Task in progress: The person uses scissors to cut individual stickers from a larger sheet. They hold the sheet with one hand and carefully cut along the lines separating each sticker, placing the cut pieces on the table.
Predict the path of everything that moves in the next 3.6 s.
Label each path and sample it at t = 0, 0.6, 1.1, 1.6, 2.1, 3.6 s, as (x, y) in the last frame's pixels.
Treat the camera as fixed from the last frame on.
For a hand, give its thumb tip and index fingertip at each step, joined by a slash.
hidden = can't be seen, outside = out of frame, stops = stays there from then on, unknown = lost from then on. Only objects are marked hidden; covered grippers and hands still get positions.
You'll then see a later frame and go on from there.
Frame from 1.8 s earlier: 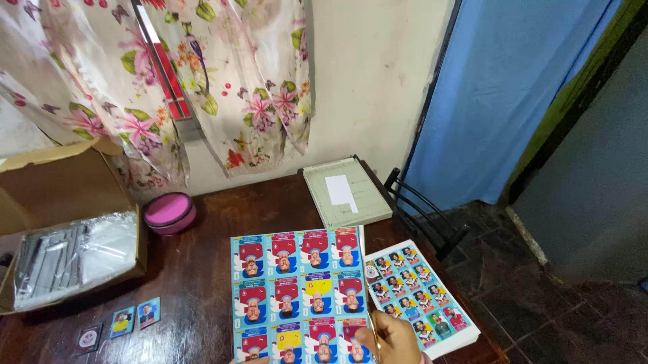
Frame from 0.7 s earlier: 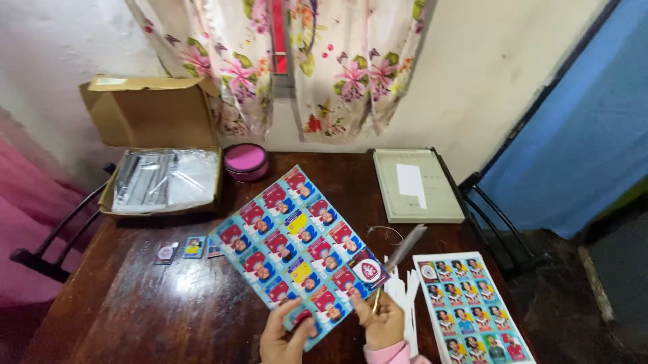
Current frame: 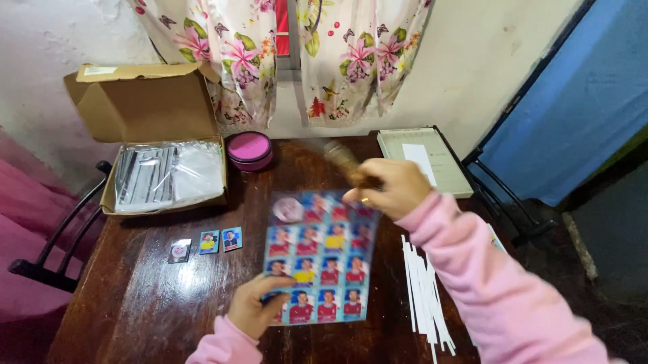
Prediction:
gold-handled scissors: (339, 159) (366, 298) (364, 293) (369, 295) stops
sticker sheet of red-shirted players: (320, 257) (287, 187) (296, 187) (295, 188) (300, 188) (303, 189)
left hand: (287, 297)/(291, 282) (273, 247)/(269, 225) (280, 252)/(276, 230) (279, 254)/(275, 233) (282, 256)/(278, 235) (284, 258)/(280, 237)
right hand: (359, 201)/(359, 190) (373, 331)/(369, 336) (372, 329)/(365, 332) (380, 332)/(368, 333) stops

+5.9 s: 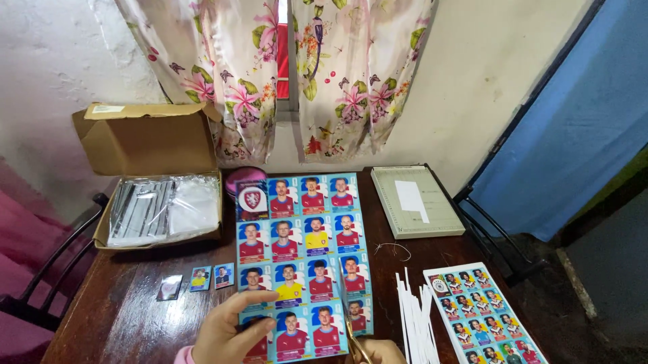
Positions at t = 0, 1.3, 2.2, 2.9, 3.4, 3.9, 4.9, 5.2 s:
gold-handled scissors: (350, 334) (357, 352) (357, 352) (356, 328) (363, 333) stops
sticker sheet of red-shirted players: (302, 263) (303, 267) (301, 264) (305, 275) (314, 290) stops
left hand: (270, 324)/(272, 299) (276, 335)/(277, 304) (276, 334)/(277, 304) (277, 347)/(279, 314) (287, 357)/(290, 327) (288, 357)/(291, 325) (288, 357)/(290, 328) (285, 355)/(282, 313)
right hand: (353, 361)/(355, 362) outside/(349, 355) outside (359, 358)/(343, 352) (360, 353)/(345, 339) (361, 352)/(347, 336) (356, 352)/(345, 334) (354, 354)/(345, 342)

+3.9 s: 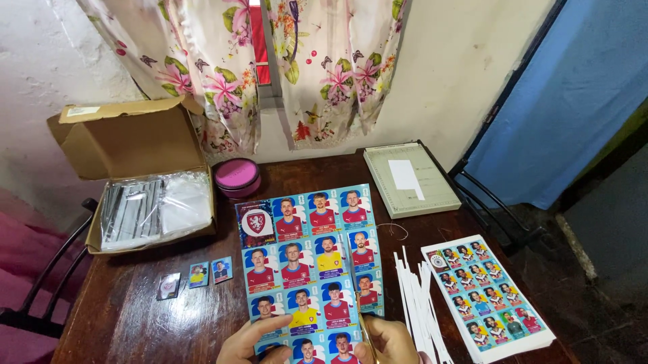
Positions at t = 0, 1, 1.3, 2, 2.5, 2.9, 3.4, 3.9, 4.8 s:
gold-handled scissors: (361, 322) (362, 322) (362, 324) (364, 319) (363, 319) (365, 319) (363, 316) (336, 302) (343, 308)
sticker sheet of red-shirted players: (311, 281) (309, 280) (308, 281) (318, 300) (315, 300) (306, 302) (306, 302) (299, 311) (262, 209)
strip of four red-shirted player stickers: hidden hidden hidden (371, 266) (370, 264) (366, 262) (361, 259) (329, 268) (316, 333)
left hand: (287, 349)/(289, 318) (287, 349)/(287, 320) (282, 348)/(277, 307) (282, 353)/(282, 310) (283, 350)/(283, 308) (285, 348)/(284, 306) (285, 350)/(284, 310) (283, 338)/(281, 307) (257, 260)/(248, 225)
right hand: (358, 339)/(345, 324) (352, 340)/(342, 322) (351, 341)/(343, 329) (356, 327)/(345, 317) (353, 326)/(345, 320) (349, 327)/(346, 319) (349, 321)/(344, 317) (324, 300)/(325, 310) (353, 345)/(355, 355)

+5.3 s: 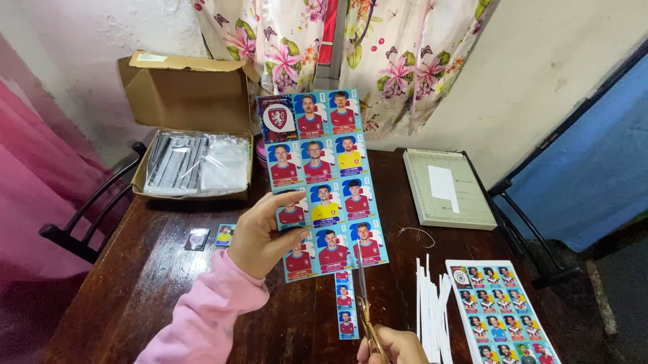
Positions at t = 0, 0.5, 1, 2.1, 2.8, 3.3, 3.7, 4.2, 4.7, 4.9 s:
gold-handled scissors: (364, 308) (368, 309) (367, 307) (364, 306) (356, 300) (359, 309) (363, 320) (363, 322) (362, 323) (358, 305)
sticker sheet of red-shirted players: (320, 184) (330, 187) (331, 187) (331, 189) (330, 210) (334, 229) (340, 231) (341, 231) (341, 230) (334, 232)
left hand: (305, 235)/(304, 197) (313, 239)/(314, 199) (313, 242)/(314, 201) (312, 242)/(314, 202) (309, 259)/(312, 220) (314, 277)/(316, 240) (319, 280)/(324, 243) (320, 280)/(323, 243) (319, 280)/(323, 243) (314, 280)/(316, 237)
right hand: (368, 350)/(367, 357) (374, 348)/(367, 355) (375, 350)/(367, 355) (359, 351)/(370, 358) (369, 342)/(361, 355) (366, 343)/(359, 354) (361, 341)/(355, 348) (357, 345)/(360, 353) (352, 347)/(361, 353) (360, 345)/(366, 355)

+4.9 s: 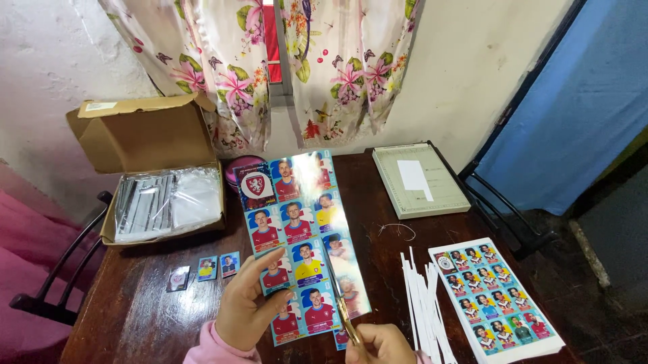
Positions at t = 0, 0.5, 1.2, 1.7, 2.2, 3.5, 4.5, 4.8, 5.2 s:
gold-handled scissors: (342, 309) (345, 314) (356, 318) (355, 320) (358, 323) (359, 316) (362, 317) stops
sticker sheet of red-shirted players: (301, 244) (305, 262) (318, 275) (317, 275) (318, 276) (320, 284) (315, 292) stops
left hand: (288, 295)/(283, 252) (291, 319)/(285, 268) (307, 329)/(300, 280) (306, 331)/(300, 281) (308, 332)/(302, 281) (313, 343)/(307, 292) (315, 346)/(311, 298) (305, 334)/(309, 302) (309, 338)/(312, 299)
right hand: (348, 349)/(358, 357) (359, 344)/(345, 351) (354, 338)/(341, 331) (353, 340)/(344, 336) (352, 343)/(345, 335) (353, 335)/(349, 334) (352, 331)/(349, 325) (351, 329)/(352, 327) (353, 326)/(349, 321)

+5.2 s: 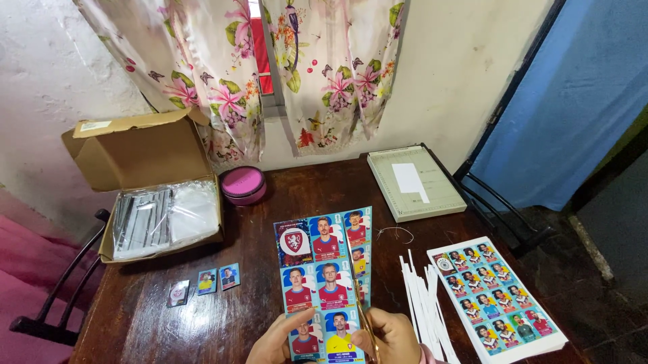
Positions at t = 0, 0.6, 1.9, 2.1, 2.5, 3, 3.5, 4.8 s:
gold-handled scissors: (364, 320) (359, 312) (350, 325) (345, 320) stops
sticker sheet of red-shirted players: (317, 303) (318, 307) (245, 220) (260, 209) (273, 216) (275, 219) (277, 218) (282, 220)
sticker strip with one yellow-shirted player: (359, 258) (352, 260) (299, 289) stops
left hand: (310, 348)/(312, 308) (318, 357)/(313, 313) (267, 268)/(254, 237) (278, 265)/(266, 227) (289, 280)/(277, 233) (291, 284)/(274, 228) (292, 285)/(276, 228) (296, 288)/(281, 231)
right hand: (353, 333)/(349, 328) (347, 322)/(341, 319) (359, 348)/(364, 355) (356, 355)/(362, 360) (352, 355)/outside (351, 362)/outside (354, 361)/outside outside

